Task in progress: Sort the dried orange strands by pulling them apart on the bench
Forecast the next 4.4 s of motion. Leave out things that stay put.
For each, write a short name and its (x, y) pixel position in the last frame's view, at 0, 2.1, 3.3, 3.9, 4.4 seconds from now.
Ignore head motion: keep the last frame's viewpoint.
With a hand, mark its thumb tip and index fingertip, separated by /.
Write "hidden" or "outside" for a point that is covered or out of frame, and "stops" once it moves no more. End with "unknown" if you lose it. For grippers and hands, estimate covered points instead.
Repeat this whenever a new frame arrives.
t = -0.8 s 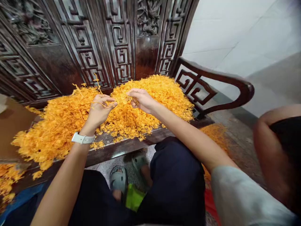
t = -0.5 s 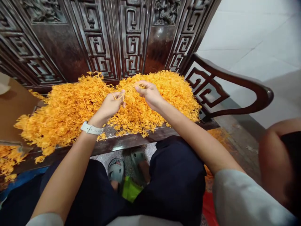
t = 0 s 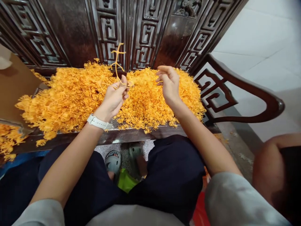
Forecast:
branched orange sprig: (117, 68) (145, 97) (140, 95) (126, 89) (132, 126)
left hand: (129, 78)/(127, 87) (145, 114)/(142, 113) (139, 107)/(136, 111) (131, 104)/(128, 108) (126, 121)/(130, 122)

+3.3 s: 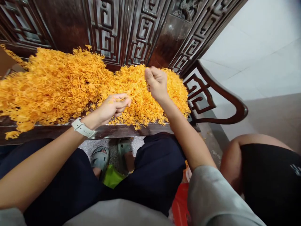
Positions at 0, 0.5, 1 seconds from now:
branched orange sprig: (133, 89) (120, 81) (123, 121)
left hand: (132, 102)/(128, 105) (123, 98)/(120, 101) (117, 115)/(121, 116)
right hand: (145, 68)/(143, 80) (144, 74)/(140, 82) (150, 74)/(147, 73)

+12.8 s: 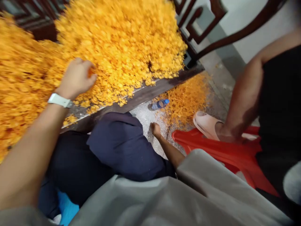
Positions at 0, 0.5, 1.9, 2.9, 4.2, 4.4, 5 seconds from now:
orange sprig with florets: hidden hidden (31, 45) hidden (45, 46) (63, 50) (102, 63)
left hand: (96, 75)/(93, 69) (82, 80)/(83, 74) (40, 83)/(2, 62) (26, 48)/(26, 36) (43, 57)/(38, 41) (67, 62)/(71, 67) (94, 89)/(99, 87)
right hand: (149, 124)/(150, 122) (139, 114)/(142, 109) (23, 25)/(33, 27) unknown

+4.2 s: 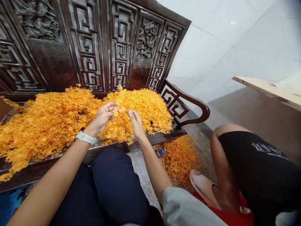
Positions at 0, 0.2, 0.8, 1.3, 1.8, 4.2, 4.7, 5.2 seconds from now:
orange sprig with florets: (119, 109) (125, 112) (133, 117) (118, 114) (116, 113) (117, 116) (112, 111) (110, 110)
left hand: (118, 112)/(117, 107) (123, 115)/(122, 117) (125, 128)/(129, 128) (114, 121)/(121, 118) (119, 117)/(115, 115) (116, 117)/(118, 117) (115, 112)/(113, 112) (110, 110)/(109, 110)
right hand: (128, 112)/(126, 114) (130, 104)/(129, 106) (141, 100)/(141, 109) (146, 86)/(145, 94) (124, 100)/(123, 106) unknown

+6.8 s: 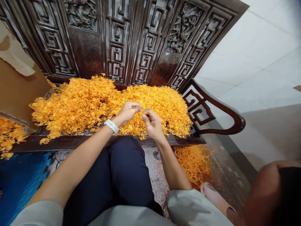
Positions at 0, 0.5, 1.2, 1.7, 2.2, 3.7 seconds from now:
orange sprig with florets: (141, 110) (126, 93) (116, 91) (130, 103) (116, 89) (137, 103)
left hand: (146, 103)/(136, 112) (126, 92)/(126, 99) (119, 93)/(117, 97) (131, 95)/(132, 101) (117, 91)/(116, 94) (136, 100)/(135, 103)
right hand: (142, 116)/(144, 121) (152, 103)/(153, 99) (148, 148)/(144, 152) (130, 115)/(132, 119) (148, 111)/(147, 109) (146, 109)/(146, 109)

